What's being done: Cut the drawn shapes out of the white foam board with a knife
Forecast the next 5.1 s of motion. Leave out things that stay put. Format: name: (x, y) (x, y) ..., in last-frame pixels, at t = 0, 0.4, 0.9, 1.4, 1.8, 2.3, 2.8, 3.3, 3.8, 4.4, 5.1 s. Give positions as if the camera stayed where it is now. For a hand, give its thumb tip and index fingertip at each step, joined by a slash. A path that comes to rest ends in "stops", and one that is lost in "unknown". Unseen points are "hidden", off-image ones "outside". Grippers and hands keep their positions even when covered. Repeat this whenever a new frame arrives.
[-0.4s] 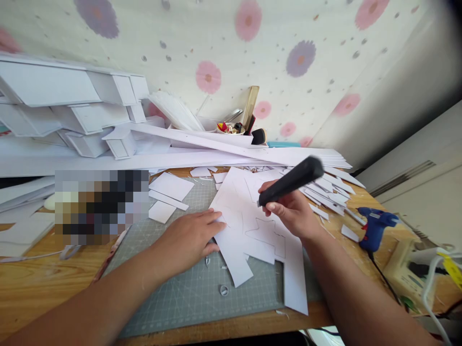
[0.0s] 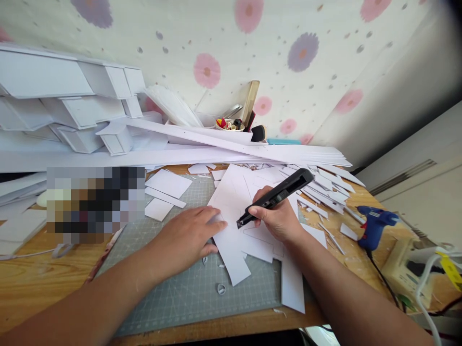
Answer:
black utility knife: (276, 196) (269, 201) (270, 195) (282, 187) (317, 178) (321, 178) (323, 178) (328, 178) (329, 179) (320, 181) (306, 184)
white foam board with drawn shapes: (256, 223) (256, 223) (256, 223) (256, 223) (266, 218) (267, 220) (262, 219) (266, 216) (267, 210) (260, 211) (238, 216)
left hand: (211, 247)/(225, 227) (210, 245)/(224, 228) (210, 245)/(224, 229) (208, 242)/(218, 218) (214, 234)/(223, 215) (217, 247)/(222, 211) (212, 235)/(220, 211) (217, 230)/(223, 203) (215, 217)/(215, 203) (208, 219)/(212, 215) (188, 218)/(187, 217)
right hand: (248, 209)/(258, 206) (242, 211)/(250, 207) (253, 203)/(249, 201) (264, 190)/(264, 191) (292, 175)/(295, 178) (298, 176)/(301, 179) (300, 176)/(299, 181) (305, 175)/(304, 179) (307, 173)/(308, 176) (299, 175)/(302, 179) (286, 182)/(287, 184)

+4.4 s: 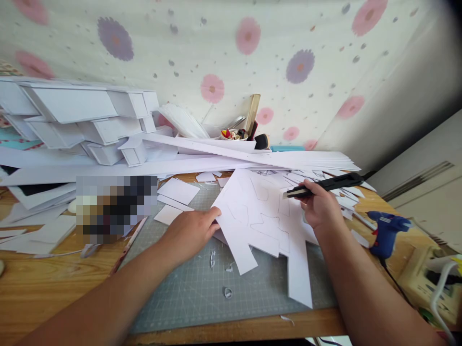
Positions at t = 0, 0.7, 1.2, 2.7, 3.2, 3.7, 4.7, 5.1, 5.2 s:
black utility knife: (323, 185) (309, 189) (311, 189) (298, 195) (299, 197) (300, 196) (235, 190) stops
white foam board with drawn shapes: (264, 215) (244, 220) (244, 220) (242, 224) stops
left hand: (215, 224)/(218, 219) (197, 222)/(196, 222) (200, 228)/(211, 231) unknown
right hand: (303, 181)/(305, 184) (288, 188)/(290, 190) (291, 186)/(294, 188) (275, 195)/(272, 192) (276, 196)/(272, 193) (275, 198)/(273, 193) (216, 197)/(229, 204) (214, 203)/(225, 206) (215, 204)/(225, 206)

